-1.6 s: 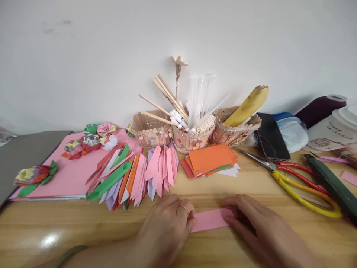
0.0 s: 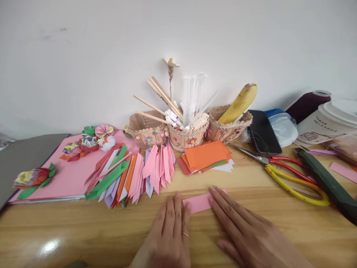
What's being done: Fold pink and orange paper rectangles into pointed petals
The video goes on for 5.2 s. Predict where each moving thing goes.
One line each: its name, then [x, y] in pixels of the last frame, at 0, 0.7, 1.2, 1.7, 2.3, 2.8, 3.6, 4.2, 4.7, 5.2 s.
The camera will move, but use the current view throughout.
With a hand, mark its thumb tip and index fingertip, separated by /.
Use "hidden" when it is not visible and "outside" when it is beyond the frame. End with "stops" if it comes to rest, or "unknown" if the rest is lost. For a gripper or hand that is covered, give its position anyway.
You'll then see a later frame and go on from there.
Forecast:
pink paper rectangle: [201, 203] [206, 201] [205, 202] [217, 210] [213, 206] [211, 215] [210, 211] [206, 213] [205, 214] [210, 200]
left hand: [183, 228]/[188, 205] [191, 231]/[197, 208] [185, 236]/[189, 210] [183, 234]/[188, 212] [190, 228]/[192, 213] [195, 229]/[208, 208] [191, 219]/[202, 201] [197, 221]/[210, 219] [197, 219]/[209, 215] [201, 218]/[203, 216]
right hand: [220, 233]/[208, 202] [226, 245]/[218, 204] [239, 257]/[226, 197] [232, 204]/[228, 193] [224, 198]/[223, 204] [222, 222]/[233, 236] [219, 220]/[225, 230] [217, 249]/[215, 236] [219, 222]/[208, 220] [225, 213]/[217, 213]

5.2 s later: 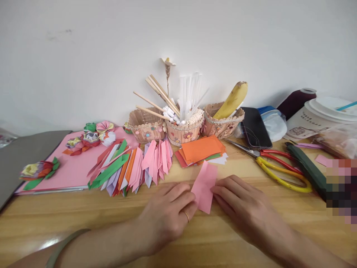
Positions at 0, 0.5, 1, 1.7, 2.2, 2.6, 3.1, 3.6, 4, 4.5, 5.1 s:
pink paper rectangle: [204, 188] [206, 190] [207, 189] [207, 189] [207, 189] [209, 192] [205, 202] [212, 226] [219, 223] [218, 226] [218, 226]
left hand: [195, 203]/[198, 202] [194, 214]/[198, 209] [193, 219]/[192, 222] [195, 217]/[199, 210] [194, 214]/[198, 210] [195, 210]/[194, 208] [196, 212]/[198, 203] [193, 213]/[199, 201] [192, 214]/[200, 203] [191, 209]/[199, 201] [194, 208]/[203, 200]
right hand: [217, 198]/[211, 200] [212, 208]/[213, 213] [208, 204]/[211, 211] [210, 201]/[214, 212] [209, 202]/[212, 210] [220, 220]/[206, 217] [212, 232]/[201, 223] [213, 235]/[206, 239] [212, 192]/[213, 198] [216, 199]/[205, 200] [216, 206]/[204, 203]

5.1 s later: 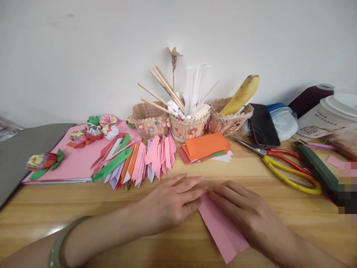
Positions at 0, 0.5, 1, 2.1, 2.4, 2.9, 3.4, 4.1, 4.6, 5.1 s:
pink paper rectangle: [221, 224] [221, 224] [219, 224] [212, 193] [211, 189] [211, 188] [211, 188] [211, 188] [211, 210] [216, 215]
left hand: [198, 205]/[206, 197] [191, 201]/[202, 200] [190, 203]/[202, 201] [199, 212]/[204, 209] [201, 212]/[203, 210] [201, 216]/[204, 213] [204, 214]/[203, 217] [204, 218]/[205, 213] [199, 205]/[200, 201] [197, 205]/[202, 197]

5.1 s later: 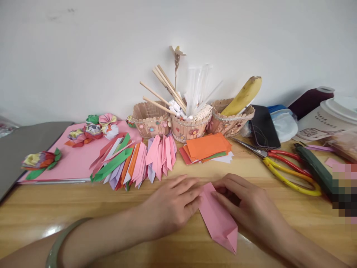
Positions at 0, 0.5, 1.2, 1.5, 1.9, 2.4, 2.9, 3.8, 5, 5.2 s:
pink paper rectangle: [218, 217] [217, 219] [218, 221] [217, 220] [218, 213] [208, 205] [203, 193] [203, 191] [201, 188] [201, 187]
left hand: [199, 206]/[203, 198] [198, 205]/[203, 196] [197, 203]/[203, 199] [196, 201]/[201, 199] [196, 201]/[199, 198] [193, 210]/[187, 215] [192, 203]/[187, 208] [193, 196]/[193, 199] [187, 190]/[187, 195] [186, 188]/[186, 194]
right hand: [217, 189]/[214, 193] [222, 202]/[210, 198] [225, 207]/[210, 202] [224, 205]/[214, 205] [232, 197]/[219, 194] [226, 202]/[218, 199] [224, 203]/[220, 206] [219, 200]/[218, 205] [217, 189]/[220, 199] [217, 188]/[219, 197]

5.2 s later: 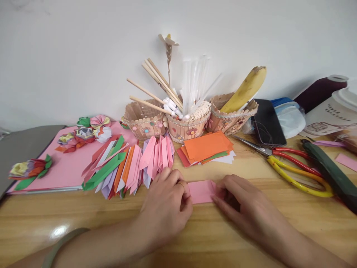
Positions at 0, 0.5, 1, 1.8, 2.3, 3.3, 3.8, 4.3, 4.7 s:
pink paper rectangle: [201, 191] [202, 190] [200, 193] [202, 191] [200, 220] [208, 203] [204, 205] [203, 202] [203, 199]
left hand: [185, 193]/[185, 199] [194, 201]/[198, 199] [185, 212]/[189, 208] [183, 212]/[182, 211] [195, 208]/[199, 189] [198, 215]/[199, 207] [196, 206]/[191, 209] [193, 206]/[191, 210] [191, 203]/[191, 210]
right hand: [218, 192]/[221, 201] [226, 207]/[214, 207] [231, 209]/[215, 206] [240, 207]/[219, 203] [225, 257]/[199, 257] [218, 213]/[214, 200] [223, 206]/[221, 211] [221, 202]/[218, 209] [220, 198]/[221, 207]

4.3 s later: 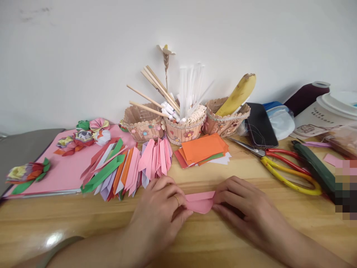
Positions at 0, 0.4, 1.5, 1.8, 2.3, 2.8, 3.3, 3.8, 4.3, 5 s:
pink paper rectangle: [200, 202] [200, 199] [199, 199] [199, 199] [206, 194] [196, 195] [200, 192] [197, 195] [199, 205] [198, 203]
left hand: [190, 206]/[188, 210] [188, 203]/[188, 210] [184, 201]/[184, 207] [184, 200]/[184, 206] [193, 213]/[203, 201] [187, 220]/[196, 201] [185, 222]/[195, 203] [184, 226]/[193, 206] [193, 223]/[196, 219] [187, 203]/[187, 214]
right hand: [217, 202]/[214, 208] [216, 198]/[217, 206] [211, 194]/[217, 201] [211, 194]/[217, 201] [216, 189]/[218, 191] [212, 245]/[194, 197] [220, 239]/[205, 184] [212, 224]/[201, 189] [225, 212]/[207, 208] [207, 192]/[213, 198]

